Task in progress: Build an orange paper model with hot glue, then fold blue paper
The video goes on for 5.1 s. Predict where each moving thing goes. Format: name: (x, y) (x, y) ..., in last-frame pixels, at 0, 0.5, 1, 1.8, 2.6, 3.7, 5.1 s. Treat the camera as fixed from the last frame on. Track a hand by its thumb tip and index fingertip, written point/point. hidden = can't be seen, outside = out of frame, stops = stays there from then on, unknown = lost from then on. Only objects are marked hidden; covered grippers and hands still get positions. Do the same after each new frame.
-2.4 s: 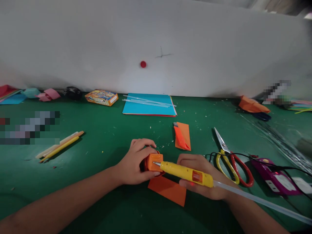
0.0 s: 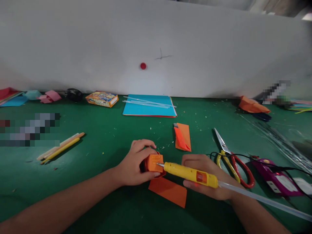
right hand: (182, 181)/(194, 181) (182, 181)/(194, 181) (183, 181)/(195, 180) (186, 181)/(196, 180) (181, 184)/(184, 182) (180, 185)/(187, 184) (181, 185)/(190, 186)

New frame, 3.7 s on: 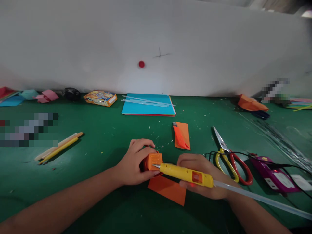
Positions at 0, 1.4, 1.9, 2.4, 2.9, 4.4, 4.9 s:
yellow hot glue gun: (188, 175) (188, 175) (189, 176) (190, 176) (192, 174) (217, 128) (201, 137)
right hand: (178, 184)/(186, 182) (179, 184)/(189, 184) (179, 185)/(190, 183) (180, 183)/(192, 183) (183, 183)/(195, 182) (211, 131)/(213, 128) (198, 144)/(204, 138)

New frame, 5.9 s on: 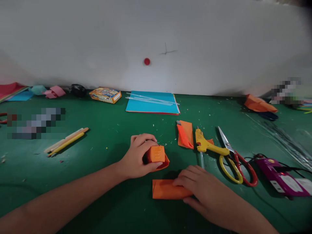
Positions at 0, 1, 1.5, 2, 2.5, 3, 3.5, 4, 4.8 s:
boxy orange paper model: (157, 156) (158, 157) (158, 149) (159, 157) (160, 167) (155, 161) stops
long folded orange paper strip: (171, 189) (174, 206) (158, 159) (155, 158) (156, 156) (157, 151) (156, 150) stops
left hand: (160, 161)/(158, 148) (160, 163)/(159, 149) (161, 167)/(159, 150) (162, 168)/(159, 150) (161, 167)/(159, 148) (158, 160)/(156, 145) stops
right hand: (186, 197)/(172, 189) (191, 206)/(183, 218) (174, 159)/(173, 165) (166, 155)/(160, 159) (169, 158)/(158, 157) (166, 163)/(156, 149) (171, 158)/(157, 148) (171, 161)/(157, 145) (167, 172)/(152, 150)

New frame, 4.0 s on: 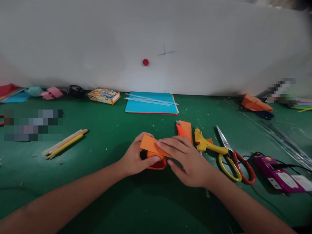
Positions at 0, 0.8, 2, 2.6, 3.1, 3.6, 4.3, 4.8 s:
yellow hot glue gun: (204, 143) (204, 143) (204, 143) (204, 143) (204, 143) (205, 143) (216, 124) (216, 156)
boxy orange paper model: (156, 161) (156, 164) (157, 164) (158, 156) (158, 150) (161, 154) stops
long folded orange paper strip: (157, 148) (156, 148) (156, 150) (158, 158) (160, 165) (163, 173) stops
left hand: (159, 157)/(155, 147) (159, 158)/(156, 144) (159, 158)/(156, 148) (161, 165)/(159, 145) (160, 164)/(161, 147) (161, 167)/(166, 149) (161, 167)/(164, 150) (160, 164)/(163, 149)
right hand: (172, 160)/(157, 145) (168, 171)/(153, 150) (174, 174)/(162, 160) (178, 185)/(161, 180) (205, 176)/(188, 171) (217, 152)/(214, 139) (214, 132)/(213, 125) (217, 174)/(204, 165)

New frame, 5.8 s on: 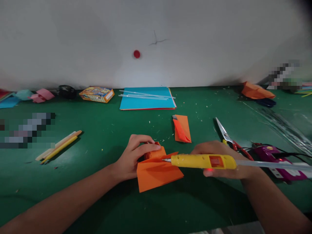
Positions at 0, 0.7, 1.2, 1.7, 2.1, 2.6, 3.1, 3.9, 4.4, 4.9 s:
yellow hot glue gun: (204, 161) (203, 161) (205, 163) (208, 167) (202, 165) (202, 165) (201, 166) (215, 165) (213, 170) (204, 162)
long folded orange paper strip: (158, 174) (157, 172) (157, 171) (158, 168) (158, 168) (158, 167) (158, 167) (157, 162) (157, 159) (158, 156)
right hand: (204, 179)/(194, 165) (201, 178)/(196, 166) (204, 181)/(188, 161) (205, 181)/(191, 165) (201, 179)/(189, 165) (200, 181)/(190, 166) (200, 181)/(193, 167) (213, 179)/(197, 167) (211, 185)/(195, 170) (200, 175)/(191, 162)

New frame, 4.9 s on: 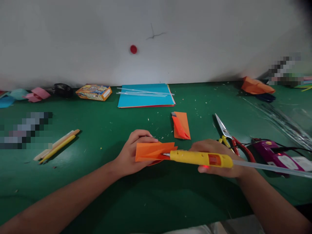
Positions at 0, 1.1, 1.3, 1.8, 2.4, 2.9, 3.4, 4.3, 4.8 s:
yellow hot glue gun: (202, 159) (225, 158) (217, 134) (205, 145) stops
long folded orange paper strip: (156, 153) (155, 152) (155, 152) (155, 154) (155, 158) (156, 160) (157, 159) (155, 154) (157, 159)
right hand: (198, 171)/(189, 159) (219, 172)/(201, 157) (202, 140)/(204, 131) (214, 148)/(206, 140) (163, 164)/(158, 131) (193, 138)/(189, 137) (215, 122)/(209, 133) (178, 172)/(179, 121) (162, 157)/(167, 137)

